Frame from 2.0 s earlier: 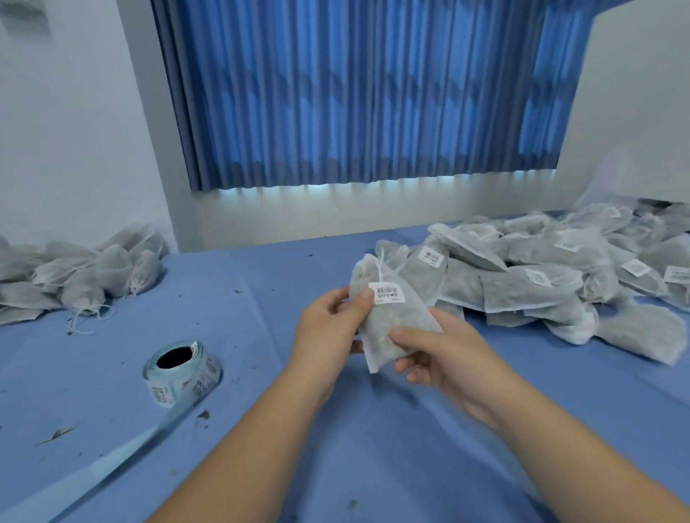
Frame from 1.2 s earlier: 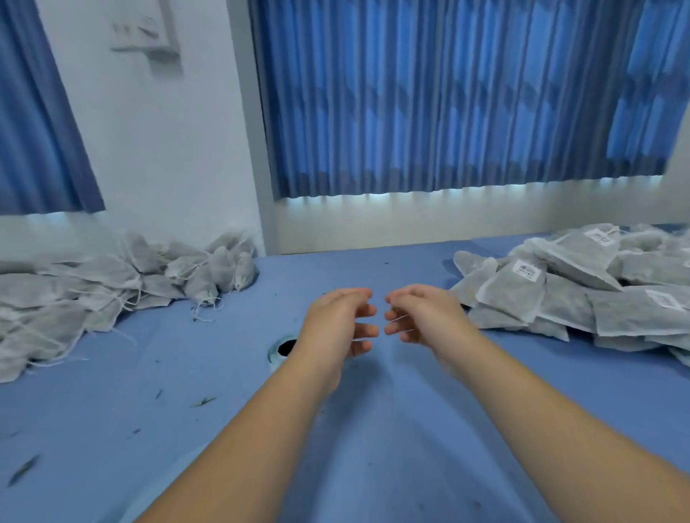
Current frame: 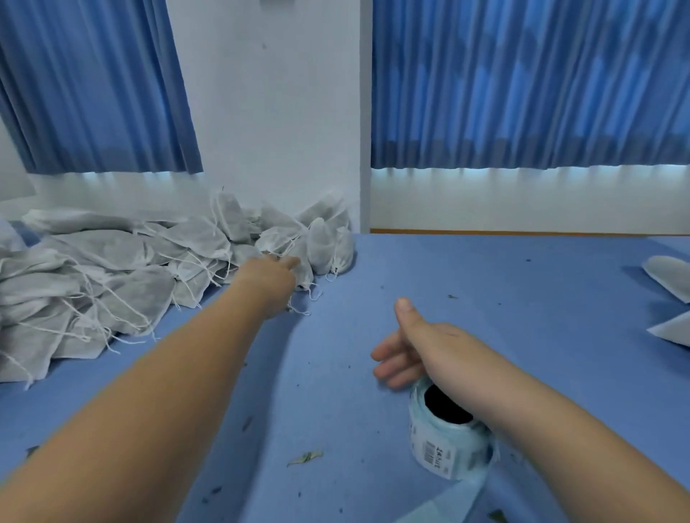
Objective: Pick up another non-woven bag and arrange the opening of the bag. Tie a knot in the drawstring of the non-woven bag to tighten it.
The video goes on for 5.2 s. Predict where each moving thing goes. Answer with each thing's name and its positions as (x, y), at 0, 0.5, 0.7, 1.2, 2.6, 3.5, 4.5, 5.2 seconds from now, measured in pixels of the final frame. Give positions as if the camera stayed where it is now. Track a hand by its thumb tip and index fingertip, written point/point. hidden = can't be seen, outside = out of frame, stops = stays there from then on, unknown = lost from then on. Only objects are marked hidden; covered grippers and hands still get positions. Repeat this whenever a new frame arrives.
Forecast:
white non-woven drawstring bag: (299, 265) (308, 269) (311, 270) (439, 287) (679, 459) outside outside outside
left hand: (279, 295)/(286, 281) (291, 281)/(290, 286) (294, 275)/(296, 291) (410, 279)/(415, 305) outside outside outside outside
right hand: (395, 297)/(374, 359) (398, 292)/(377, 352) (391, 302)/(386, 341) (470, 283)/(470, 283) outside outside outside outside

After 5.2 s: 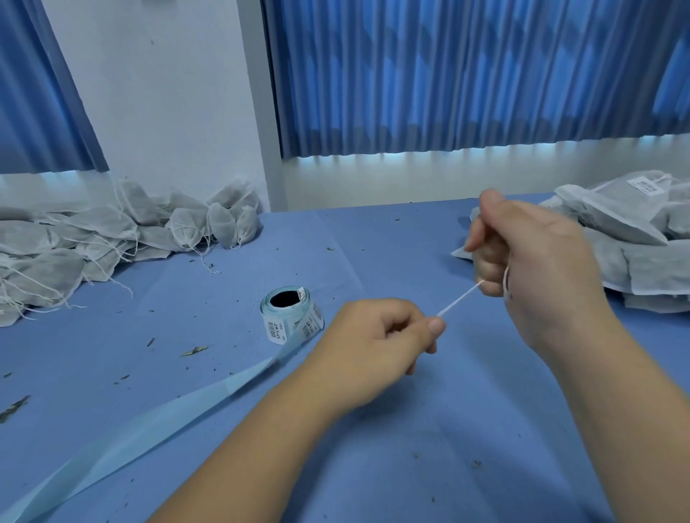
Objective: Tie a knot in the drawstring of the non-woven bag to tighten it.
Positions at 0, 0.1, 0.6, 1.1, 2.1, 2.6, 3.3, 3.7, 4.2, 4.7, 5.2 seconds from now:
white non-woven drawstring bag: (368, 374) (362, 376) (346, 372) (333, 390) (351, 417) (345, 416) (341, 421) (336, 427) (339, 423) (348, 423) (357, 425)
left hand: (440, 318)/(437, 351) (416, 300)/(414, 338) (383, 273)/(404, 290) (388, 295)/(394, 324) (389, 299)/(390, 319) (408, 317)/(386, 318) (389, 302)/(382, 322) (394, 314)/(381, 336) (392, 302)/(379, 325) (383, 292)/(381, 319) (389, 293)/(385, 316)
right hand: (483, 192)/(483, 249) (458, 213)/(446, 262) (386, 302)/(395, 327) (389, 287)/(391, 301) (397, 303)/(392, 318) (393, 304)/(402, 313) (387, 307)/(375, 300) (386, 318)/(366, 323) (390, 319)/(385, 331) (379, 313)/(381, 326) (377, 304)/(384, 319)

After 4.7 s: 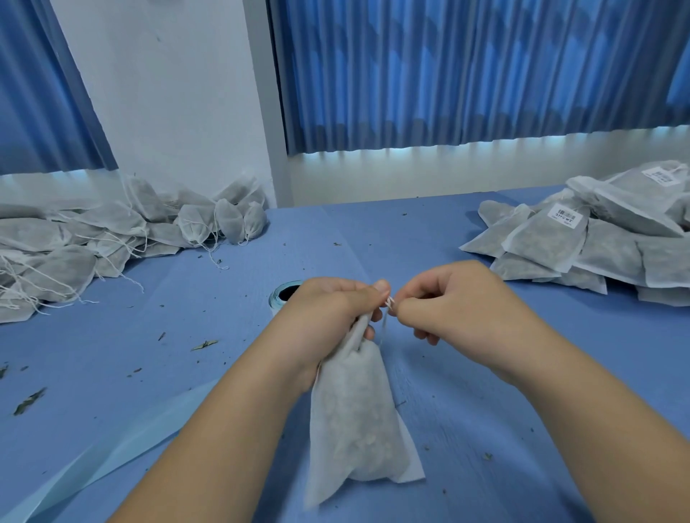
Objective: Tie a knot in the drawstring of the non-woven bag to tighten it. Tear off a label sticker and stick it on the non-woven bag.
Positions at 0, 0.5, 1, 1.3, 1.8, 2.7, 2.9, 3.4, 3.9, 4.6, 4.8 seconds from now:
white non-woven drawstring bag: (358, 415) (367, 417) (372, 407) (379, 408) (367, 404) (347, 378) (380, 355) (378, 315) (363, 302) (212, 351) (219, 394)
left hand: (392, 285)/(391, 312) (399, 286)/(394, 309) (384, 275)/(372, 306) (389, 278)/(386, 308) (396, 280)/(397, 307) (414, 310)/(406, 306) (429, 360)/(432, 294) (368, 270)/(357, 304) (369, 272)/(376, 288) (204, 319)/(206, 332) (230, 359)/(218, 378)
right hand: (388, 306)/(390, 319) (387, 297)/(393, 312) (380, 289)/(379, 306) (389, 290)/(380, 305) (398, 273)/(414, 270) (444, 245)/(470, 253) (477, 212)/(495, 223) (415, 248)/(424, 253) (383, 300)/(357, 290) (318, 344)/(292, 319) (289, 344)/(276, 344)

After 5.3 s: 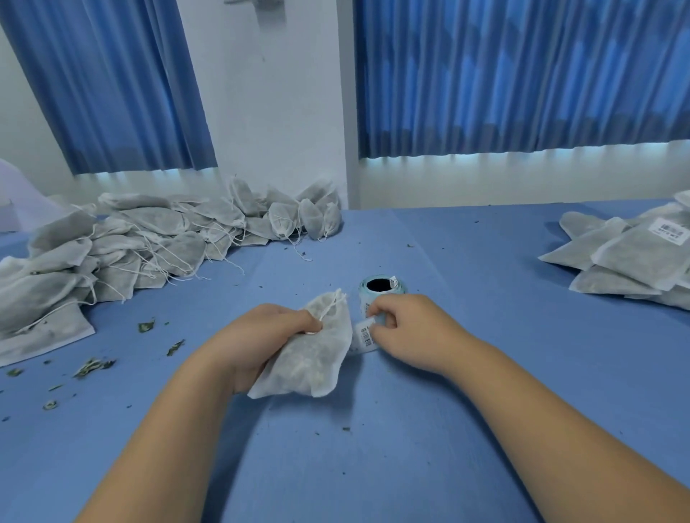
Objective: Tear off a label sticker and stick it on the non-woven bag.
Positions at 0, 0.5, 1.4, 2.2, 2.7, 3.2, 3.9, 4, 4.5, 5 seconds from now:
white non-woven drawstring bag: (309, 350) (296, 349) (310, 360) (307, 362) (313, 350) (354, 373) (337, 366) (335, 364) (346, 346) (369, 341)
white barcode label sticker: (367, 335) (346, 339) (357, 344) (378, 348) (388, 307) (357, 288) (345, 326) (344, 327) (347, 324) (375, 317)
label roll with blue backing strip: (382, 293) (377, 294) (371, 296) (364, 293) (364, 293) (364, 293) (364, 293) (364, 293) (364, 293) hidden
left hand: (319, 329)/(316, 343) (307, 329)/(320, 330) (317, 337)/(330, 348) (316, 341)/(320, 357) (317, 328)/(328, 335) (356, 347)/(374, 345) (342, 342)/(362, 342) (347, 330)/(362, 336) (340, 301)/(353, 318) (373, 300)/(371, 319)
right hand: (373, 325)/(369, 327) (338, 344)/(332, 320) (345, 326)/(371, 331) (383, 348)/(386, 332) (393, 318)/(385, 295) (369, 297)/(362, 286) (372, 334)/(356, 339) (371, 338)/(353, 340) (341, 329)/(360, 312) (383, 286)/(370, 317)

